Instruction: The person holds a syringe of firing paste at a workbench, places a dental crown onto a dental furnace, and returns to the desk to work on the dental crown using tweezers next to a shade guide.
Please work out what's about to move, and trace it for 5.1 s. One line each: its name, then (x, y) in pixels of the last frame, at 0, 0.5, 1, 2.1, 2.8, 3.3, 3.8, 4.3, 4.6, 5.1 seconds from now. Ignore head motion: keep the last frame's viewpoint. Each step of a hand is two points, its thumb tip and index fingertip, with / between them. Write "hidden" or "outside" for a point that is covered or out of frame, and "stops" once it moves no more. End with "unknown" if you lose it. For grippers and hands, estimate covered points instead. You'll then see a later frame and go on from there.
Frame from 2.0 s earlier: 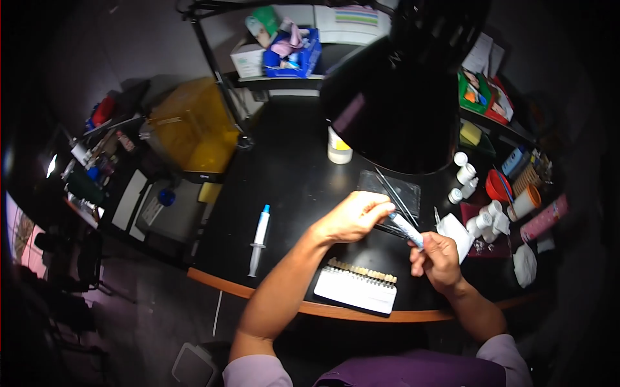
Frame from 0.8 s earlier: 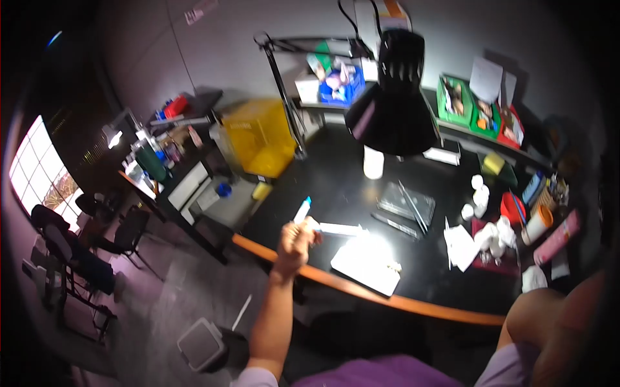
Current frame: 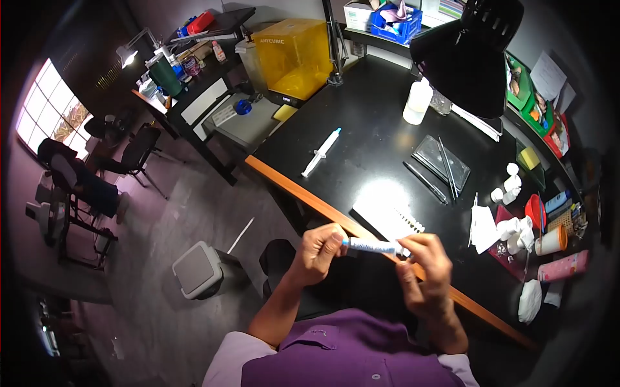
white paste syringe with blue cap: (373, 247) (336, 271) (290, 245) (302, 260) (326, 256) (345, 265) (341, 270) (346, 267) (336, 273) (340, 279)
left hand: (338, 232)/(340, 252) (318, 245)/(324, 259) (267, 233)/(286, 226) (280, 235)/(287, 241) (300, 232)/(314, 239) (318, 237)/(329, 250) (314, 252)/(325, 257) (321, 250)/(335, 245) (318, 241)/(328, 251) (325, 236)/(331, 246)
right hand: (403, 262)/(405, 245) (345, 289)/(346, 276) (307, 260)/(315, 253) (315, 273)/(315, 282) (337, 278)/(342, 286) (357, 274)/(343, 285) (350, 281)/(341, 279) (354, 282)/(351, 273) (341, 286)/(352, 291) (350, 304)/(358, 294)

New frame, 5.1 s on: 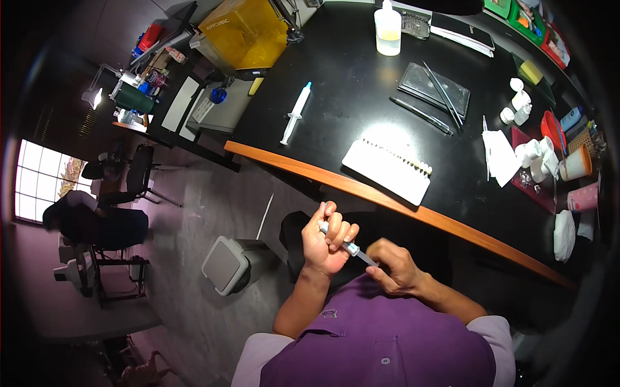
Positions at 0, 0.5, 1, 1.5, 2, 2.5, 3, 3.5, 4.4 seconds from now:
white paste syringe with blue cap: (348, 246) (354, 245) (351, 253) (355, 246) (356, 243) (368, 238) (364, 240) (365, 235) (456, 169)
left hand: (320, 202)/(328, 212) (331, 207)/(336, 217) (327, 205)/(333, 212) (327, 214)/(340, 213) (326, 217)/(342, 217) (330, 220)/(346, 222) (328, 219)/(343, 222) (330, 215)/(341, 220) (325, 227)/(324, 229)
right hand: (366, 271)/(372, 258) (365, 298)/(351, 258) (366, 301)/(350, 262) (363, 284)/(363, 263) (363, 280)/(364, 264) (392, 244)/(378, 244) (379, 238)/(365, 244) (375, 245)/(363, 254) (462, 207)/(473, 190)

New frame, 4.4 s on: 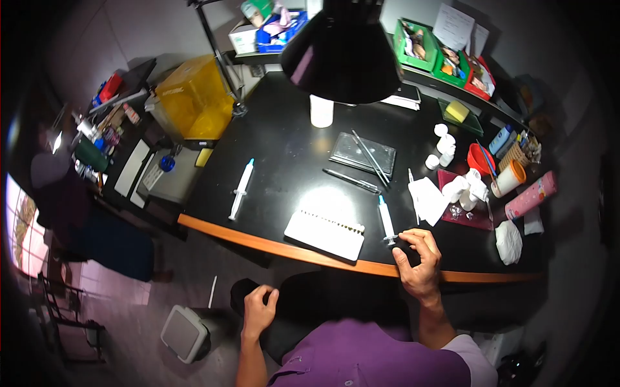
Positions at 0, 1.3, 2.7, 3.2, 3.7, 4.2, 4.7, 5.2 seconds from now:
left hand: (276, 290)/(276, 292) (290, 271)/(277, 231) (291, 275)/(273, 236) (319, 282)/(286, 251) (328, 283)/(299, 259) (331, 279)/(306, 256) (227, 274)/(234, 280) (167, 250)/(165, 236)
right hand: (395, 252)/(402, 237) (391, 283)/(415, 246) (380, 303)/(399, 269) (364, 301)/(389, 263) (359, 299)/(381, 261) (364, 300)/(382, 267) (241, 297)/(253, 297) (173, 240)/(170, 260)

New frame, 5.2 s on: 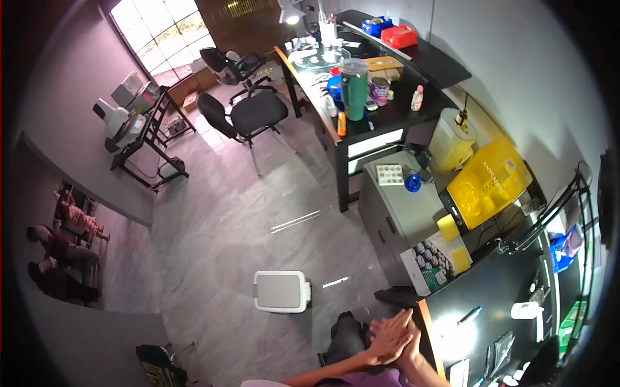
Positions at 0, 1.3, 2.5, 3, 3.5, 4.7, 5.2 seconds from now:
left hand: (408, 337)/(408, 315) (235, 153)/(236, 156) (139, 133)/(142, 136) (141, 110)/(143, 113) (137, 105)/(137, 108) stops
right hand: (409, 320)/(386, 319) (210, 141)/(210, 144) (135, 118)/(136, 120) (140, 110)/(141, 110) (141, 105)/(141, 105) (133, 112)/(129, 111) (133, 111)/(129, 111)

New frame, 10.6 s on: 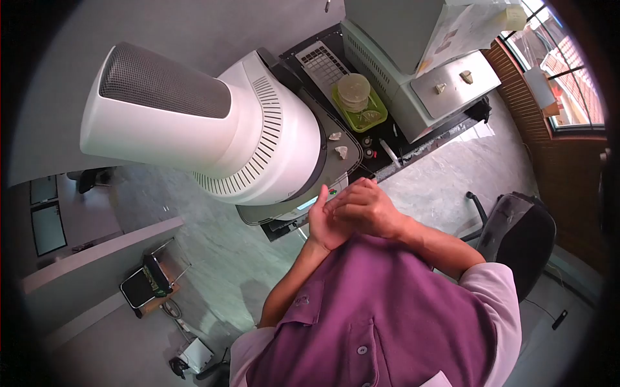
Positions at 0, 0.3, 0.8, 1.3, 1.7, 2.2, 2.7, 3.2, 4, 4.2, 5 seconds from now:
small dental crown on firing peg: (341, 152) (341, 152) (341, 152) (341, 151) (342, 155) (333, 214) (231, 283) (182, 303) (163, 342) (167, 351) outside
left hand: (326, 183)/(359, 180) (339, 184)/(369, 189) (344, 210)/(340, 230) (342, 212)/(338, 233) (341, 211)/(334, 232) (308, 235)/(307, 256) (225, 289)/(232, 301) (186, 314)/(193, 323) (183, 348)/(184, 351) (183, 361)/(184, 362) outside
right hand: (349, 219)/(341, 212) (360, 223)/(355, 218) (359, 159)/(360, 151) (345, 163)/(347, 146) (344, 165)/(346, 151) (335, 224)/(334, 209) (235, 289)/(228, 280) (184, 307)/(179, 302) (164, 343)/(161, 342) (168, 352)/(165, 351) outside

